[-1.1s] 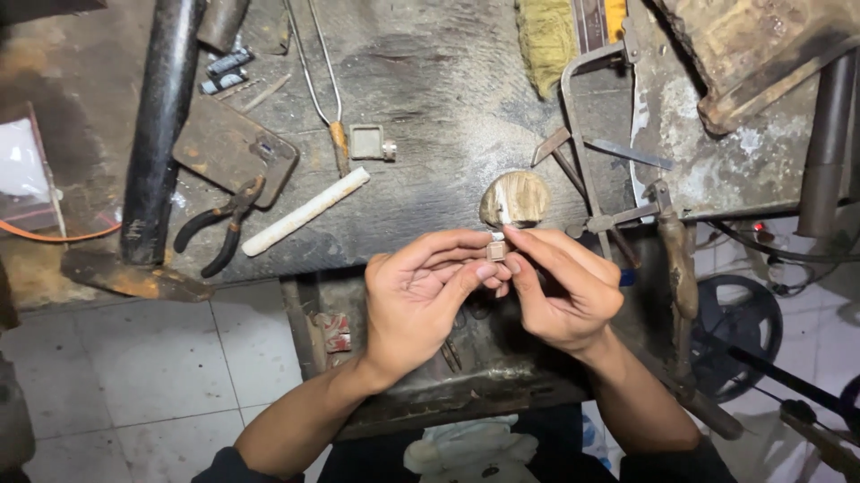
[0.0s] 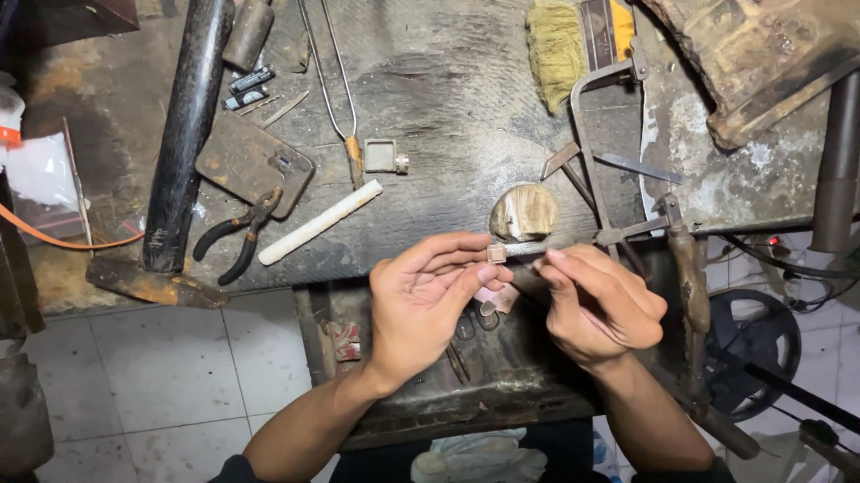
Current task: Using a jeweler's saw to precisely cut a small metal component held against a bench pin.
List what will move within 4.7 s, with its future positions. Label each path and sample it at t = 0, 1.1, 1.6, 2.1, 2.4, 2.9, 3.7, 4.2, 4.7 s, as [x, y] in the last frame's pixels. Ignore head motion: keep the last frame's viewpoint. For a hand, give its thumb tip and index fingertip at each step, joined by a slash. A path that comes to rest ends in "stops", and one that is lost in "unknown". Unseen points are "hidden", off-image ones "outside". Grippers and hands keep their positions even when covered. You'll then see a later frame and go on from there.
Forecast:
right hand: [540, 260]/[548, 262] [543, 247]/[543, 252] [536, 248]/[539, 246] [517, 271]/[523, 246] [519, 267]/[520, 247] [513, 269]/[518, 248] [507, 264]/[511, 245] stops

